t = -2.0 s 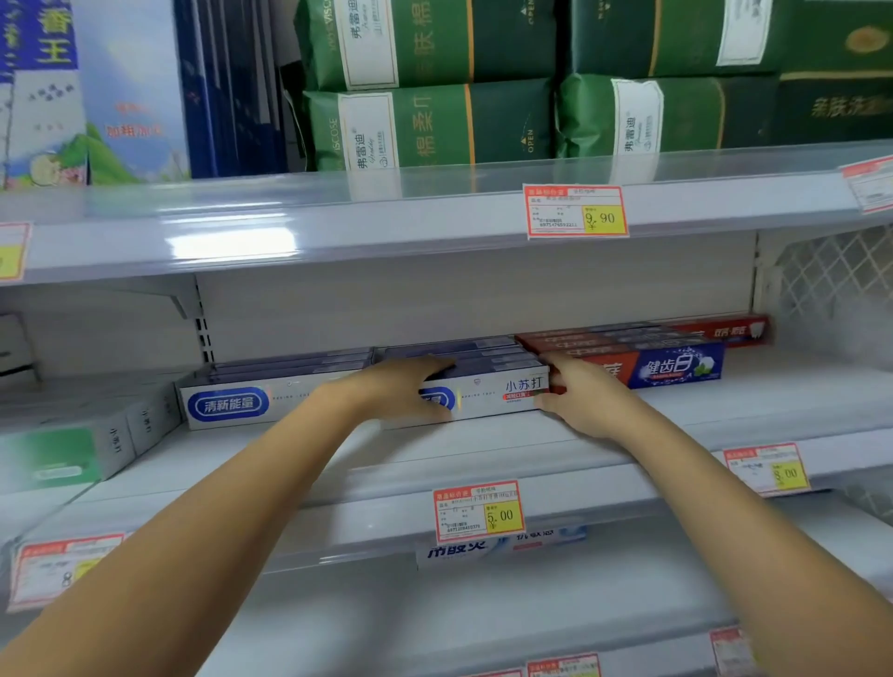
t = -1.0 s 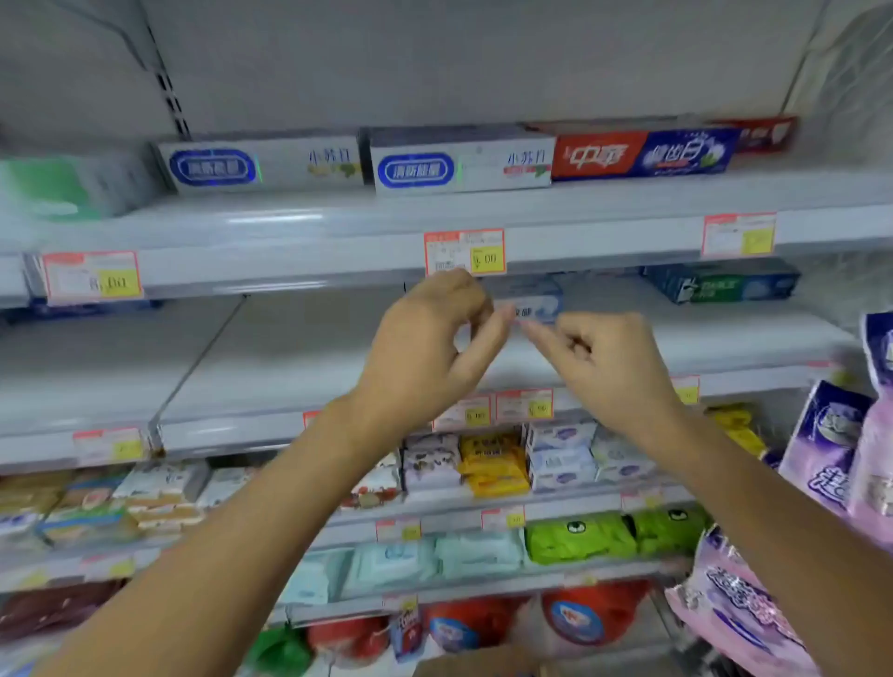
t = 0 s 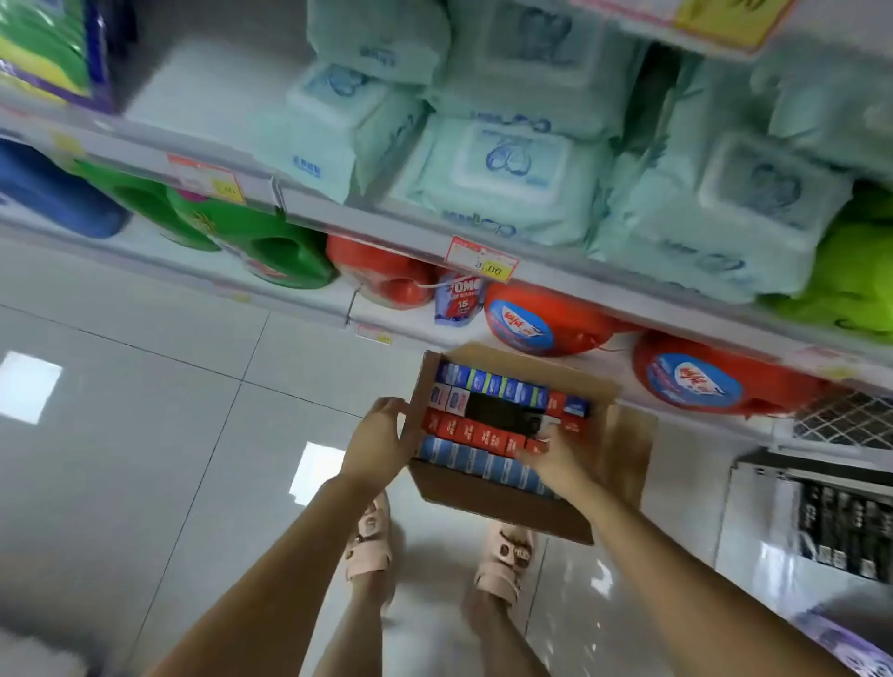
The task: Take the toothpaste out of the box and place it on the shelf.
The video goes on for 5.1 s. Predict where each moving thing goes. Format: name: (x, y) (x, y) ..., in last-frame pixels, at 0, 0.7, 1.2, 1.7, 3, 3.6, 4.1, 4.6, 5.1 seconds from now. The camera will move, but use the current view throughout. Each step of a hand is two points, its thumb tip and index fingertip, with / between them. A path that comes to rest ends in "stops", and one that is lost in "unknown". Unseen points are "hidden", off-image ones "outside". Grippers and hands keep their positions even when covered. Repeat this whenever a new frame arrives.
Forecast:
white and blue Mint Cool toothpaste boxes: (448, 399) (451, 397) (463, 401) (490, 407) hidden hidden hidden hidden hidden
left hand: (423, 426)/(416, 412) (414, 437)/(395, 409) (406, 434)/(391, 412) (410, 457)/(391, 443) unknown
right hand: (512, 450)/(526, 447) (445, 403)/(495, 401) (461, 405)/(497, 406) (481, 402)/(539, 406) unknown

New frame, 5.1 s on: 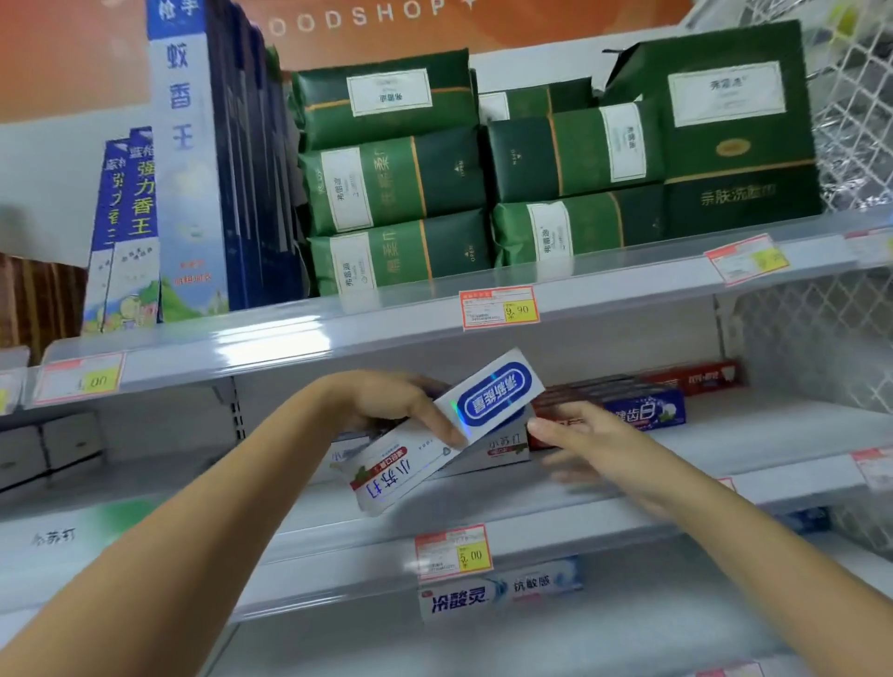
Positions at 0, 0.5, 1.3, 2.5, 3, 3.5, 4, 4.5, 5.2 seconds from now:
white and blue Mint Cool toothpaste boxes: (446, 430) (457, 430) (456, 478) (443, 456) stops
left hand: (460, 445)/(479, 426) (460, 408)/(468, 412) (399, 496)/(381, 455) (392, 578)/(375, 619) outside outside outside outside outside
right hand: (529, 422)/(538, 407) (448, 422)/(458, 435) (470, 474)/(430, 438) (510, 520)/(522, 518) outside outside outside outside outside

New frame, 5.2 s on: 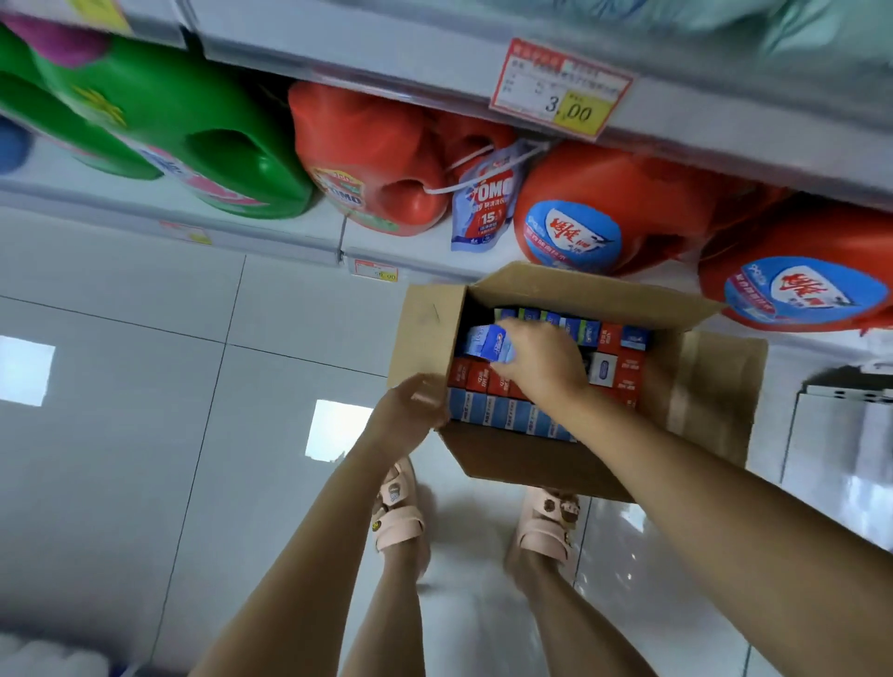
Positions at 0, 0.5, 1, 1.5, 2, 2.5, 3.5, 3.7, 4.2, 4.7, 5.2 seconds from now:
pair of blue Crest toothpaste boxes: (488, 343) (772, 422) hidden hidden hidden hidden hidden hidden hidden hidden hidden
left hand: (444, 412)/(442, 380) (699, 509)/(612, 377) unknown
right hand: (489, 358)/(497, 323) (845, 429)/(846, 381) unknown

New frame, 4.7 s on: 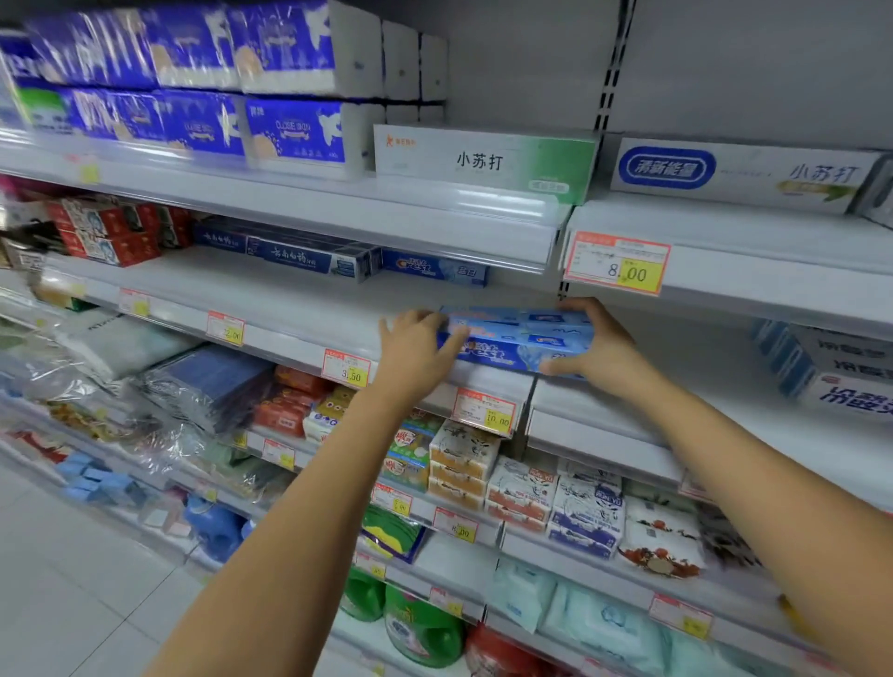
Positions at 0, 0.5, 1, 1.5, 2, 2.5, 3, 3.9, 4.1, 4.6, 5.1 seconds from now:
pair of blue Crest toothpaste boxes: (516, 342) (443, 287) (432, 274) (422, 272) stops
left hand: (468, 325)/(450, 309) (393, 325)/(391, 324) (393, 324)/(393, 327) (391, 328)/(396, 324) (415, 372)/(416, 364) outside outside outside outside outside outside
right hand: (539, 371)/(556, 309) (470, 308)/(477, 279) (445, 292)/(487, 275) (433, 291)/(461, 271) (460, 335)/(481, 358) outside outside outside outside outside outside

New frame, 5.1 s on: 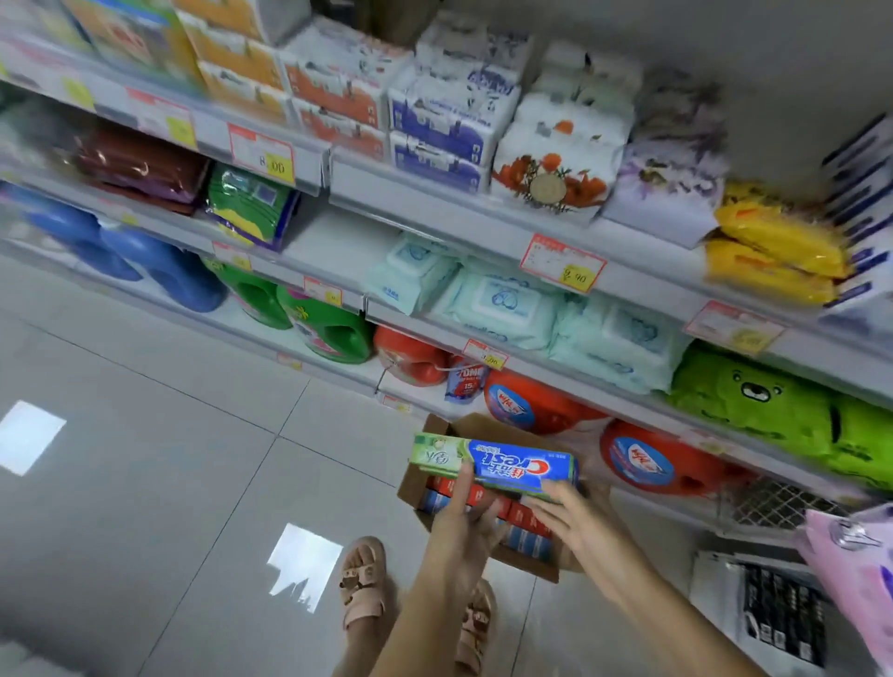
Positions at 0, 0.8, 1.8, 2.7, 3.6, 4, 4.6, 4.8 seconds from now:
bunch of green Crest toothpaste boxes: (493, 465) (333, 382) hidden outside outside outside outside outside
left hand: (474, 464)/(494, 477) (377, 319)/(357, 321) unknown
right hand: (542, 486)/(539, 467) (368, 429)/(369, 366) unknown

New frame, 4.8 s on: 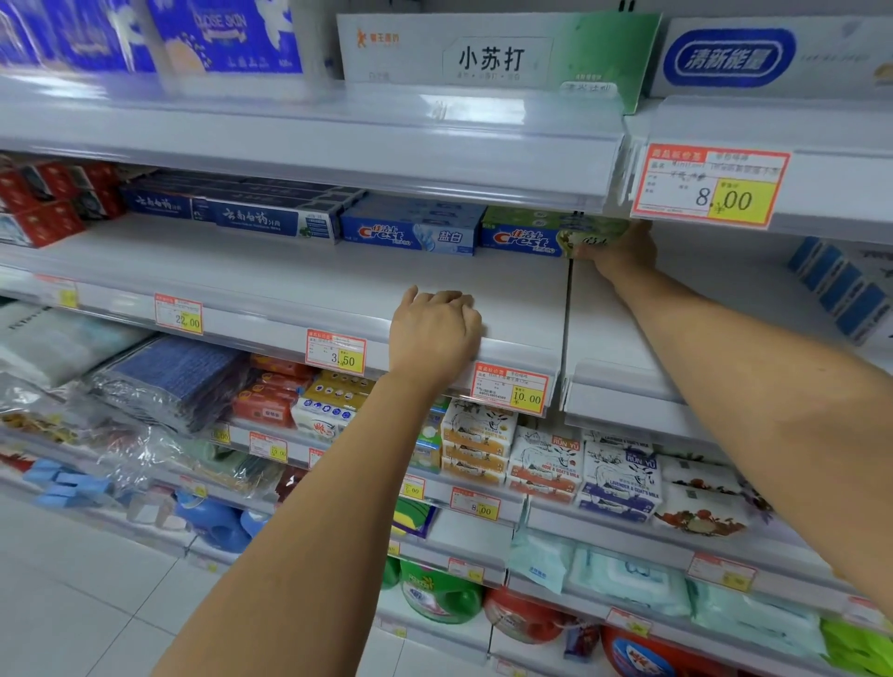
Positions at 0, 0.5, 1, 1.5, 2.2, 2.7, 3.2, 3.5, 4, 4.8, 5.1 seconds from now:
blue Crest toothpaste box: hidden outside outside outside outside outside outside outside outside outside (740, 602)
left hand: (470, 303)/(468, 299) (545, 456)/(529, 496) outside outside outside outside outside outside outside (828, 596)/(807, 583) (658, 453)/(681, 459)
right hand: (572, 242)/(622, 225) (628, 416)/(683, 463) outside outside outside outside outside outside outside outside (825, 450)/(802, 425)

